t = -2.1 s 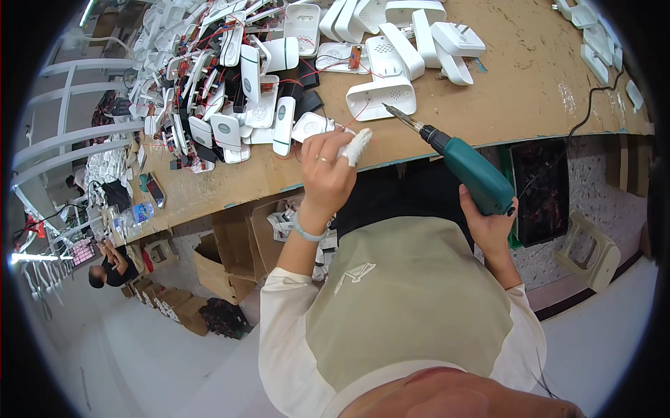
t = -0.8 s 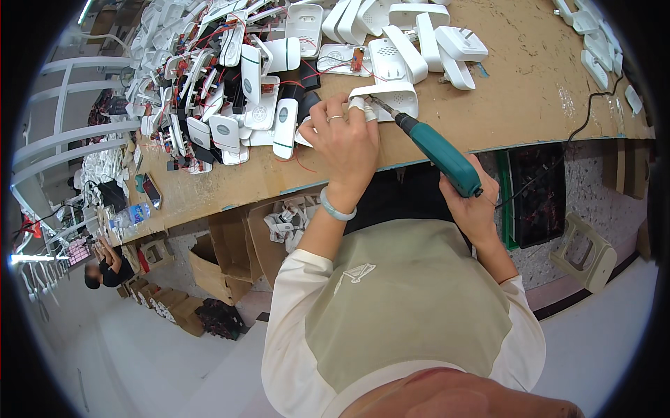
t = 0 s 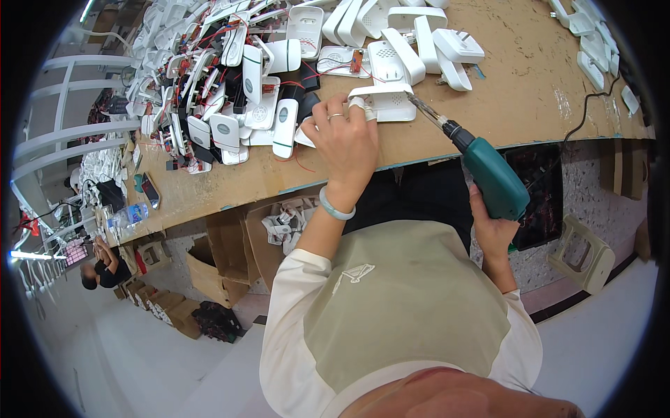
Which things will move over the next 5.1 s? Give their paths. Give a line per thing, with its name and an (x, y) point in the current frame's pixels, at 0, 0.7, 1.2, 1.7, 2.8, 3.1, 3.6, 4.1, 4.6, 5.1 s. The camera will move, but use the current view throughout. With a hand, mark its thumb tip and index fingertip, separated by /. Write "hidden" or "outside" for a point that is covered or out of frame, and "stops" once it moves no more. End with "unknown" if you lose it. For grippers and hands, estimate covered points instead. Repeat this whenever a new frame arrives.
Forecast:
teal soldering gun: (488, 173) (513, 167) (531, 175) (543, 180) (529, 166) (536, 172) (469, 177) (444, 164) stops
white plastic back shell: (383, 103) (284, 222) hidden hidden hidden hidden hidden hidden hidden hidden
white wired front panel: (306, 134) (271, 227) hidden hidden hidden hidden hidden hidden hidden hidden
white plastic back shell: (385, 63) (385, 63) (385, 63) (382, 112) stops
white wired front panel: (343, 62) (343, 62) (343, 62) (343, 62) (366, 61) (302, 75) (337, 132) stops
white plastic back shell: (404, 55) (404, 55) (404, 55) (407, 83) stops
left hand: (362, 116)/(356, 108) (281, 235)/(284, 233) (355, 213)/(353, 207) (385, 131)/(364, 103) (352, 76)/(362, 64) (265, 63)/(259, 52) (365, 141)/(360, 131) (362, 138)/(355, 124) stops
right hand: (471, 188)/(478, 181) (487, 182)/(503, 168) (500, 186)/(513, 178) (513, 190)/(530, 174) (504, 176)/(518, 167) (504, 180)/(516, 171) (459, 192)/(467, 181) (447, 182)/(450, 166) stops

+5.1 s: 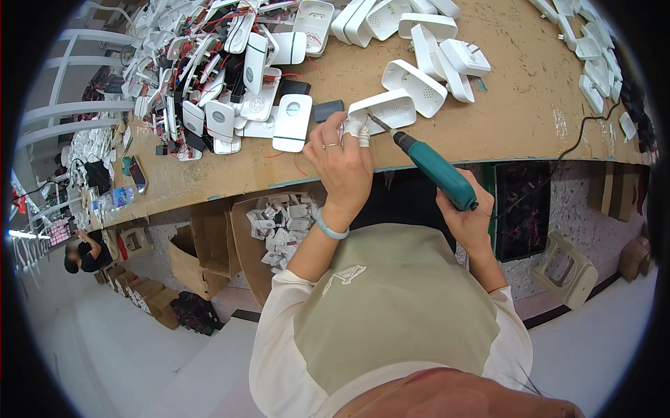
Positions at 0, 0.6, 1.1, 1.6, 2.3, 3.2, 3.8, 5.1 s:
teal soldering gun: (437, 170) (439, 170) (442, 171) (472, 186) (455, 177) (443, 166) (444, 166) (495, 185)
white plastic back shell: (382, 112) (381, 112) (382, 113) (384, 112) (384, 113) (388, 110) (388, 109) (298, 229)
left hand: (358, 136)/(353, 125) (358, 136)/(353, 125) (359, 136)/(355, 126) (359, 143)/(350, 123) (357, 130)/(357, 119) (363, 126)/(357, 116) (363, 126)/(358, 114) (301, 246)/(295, 243)
right hand: (440, 192)/(446, 173) (440, 192)/(446, 172) (442, 192)/(447, 173) (459, 201)/(464, 192) (445, 194)/(452, 182) (442, 186)/(448, 169) (444, 187)/(450, 170) (470, 198)/(484, 184)

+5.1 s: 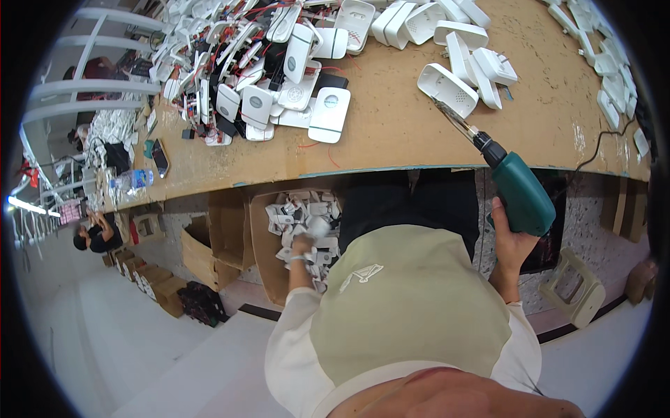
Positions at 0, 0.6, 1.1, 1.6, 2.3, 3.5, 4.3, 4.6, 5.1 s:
teal soldering gun: (518, 189) (557, 196) (535, 176) (544, 181) (547, 191) (467, 166) (466, 168) (467, 166) (489, 176)
white plastic back shell: (448, 90) (453, 94) (403, 72) (403, 72) (403, 72) (413, 106) stops
white wired front panel: (329, 115) (329, 115) (328, 111) (363, 120) stops
left hand: (318, 244)/(312, 241) (430, 80)/(437, 59) (342, 129)/(304, 104) (340, 108)/(329, 79) (374, 194)/(371, 128) (391, 127)/(386, 118) (390, 129)/(386, 120) (388, 129)/(386, 119) (389, 130)/(384, 126)
right hand: (495, 200)/(508, 188) (527, 200)/(542, 190) (506, 188)/(524, 176) (513, 190)/(529, 181) (517, 194)/(536, 184) (467, 183)/(473, 169) (467, 189)/(475, 172) (469, 187)/(476, 171) (481, 191)/(486, 178)

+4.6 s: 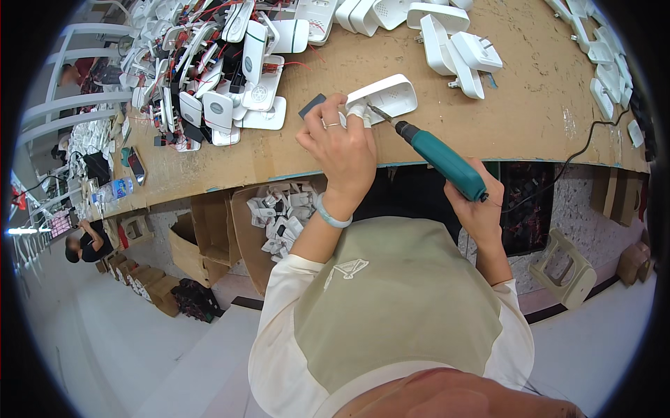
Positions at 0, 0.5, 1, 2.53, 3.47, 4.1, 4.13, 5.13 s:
teal soldering gun: (445, 161) (469, 171) (475, 178) (467, 161) (439, 137) (436, 139) (436, 139) (488, 172)
white plastic back shell: (382, 99) (382, 100) (382, 99) (380, 91) (379, 78) (380, 79) (380, 79) (366, 97)
white wired front panel: (341, 121) (341, 121) (341, 121) (341, 121) (341, 121) (341, 121) (341, 121) (357, 147)
left hand: (359, 123)/(355, 113) (359, 124)/(353, 121) (368, 151)/(318, 120) (362, 110)/(358, 104) (353, 104)/(350, 96) (352, 106)/(349, 97) (352, 106)/(350, 98) (342, 121)/(336, 112)
right hand: (447, 183)/(455, 166) (460, 187)/(467, 173) (462, 193)/(468, 179) (456, 178)/(461, 169) (440, 158)/(445, 140) (440, 161)/(445, 142) (439, 161)/(446, 142) (468, 187)/(478, 179)

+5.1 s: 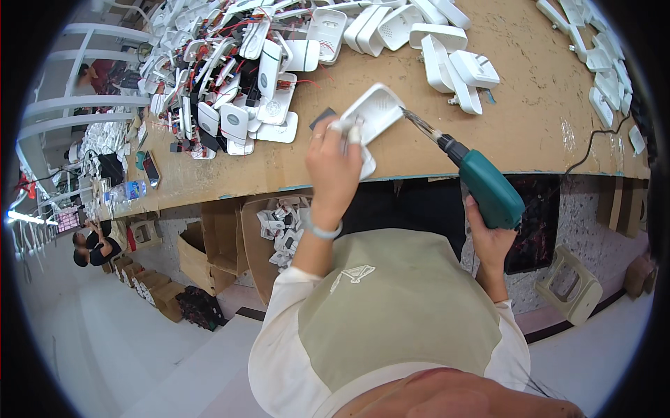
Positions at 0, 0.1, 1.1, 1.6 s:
teal soldering gun: (487, 185) (501, 190) (584, 230) (566, 198)
white plastic back shell: (372, 114) (334, 170) hidden hidden
white wired front panel: (363, 161) (318, 184) hidden hidden
white plastic back shell: (474, 69) (474, 69) (476, 72) (416, 111)
white plastic back shell: (465, 91) (465, 91) (468, 100) (369, 112)
white plastic back shell: (437, 64) (437, 64) (432, 55) (367, 59)
left hand: (350, 137)/(344, 128) (314, 187)/(311, 179) (454, 107)/(459, 96) (359, 153)/(361, 147)
right hand: (468, 199)/(477, 191) (477, 200)/(488, 191) (555, 221)/(572, 215) (533, 198)/(551, 187)

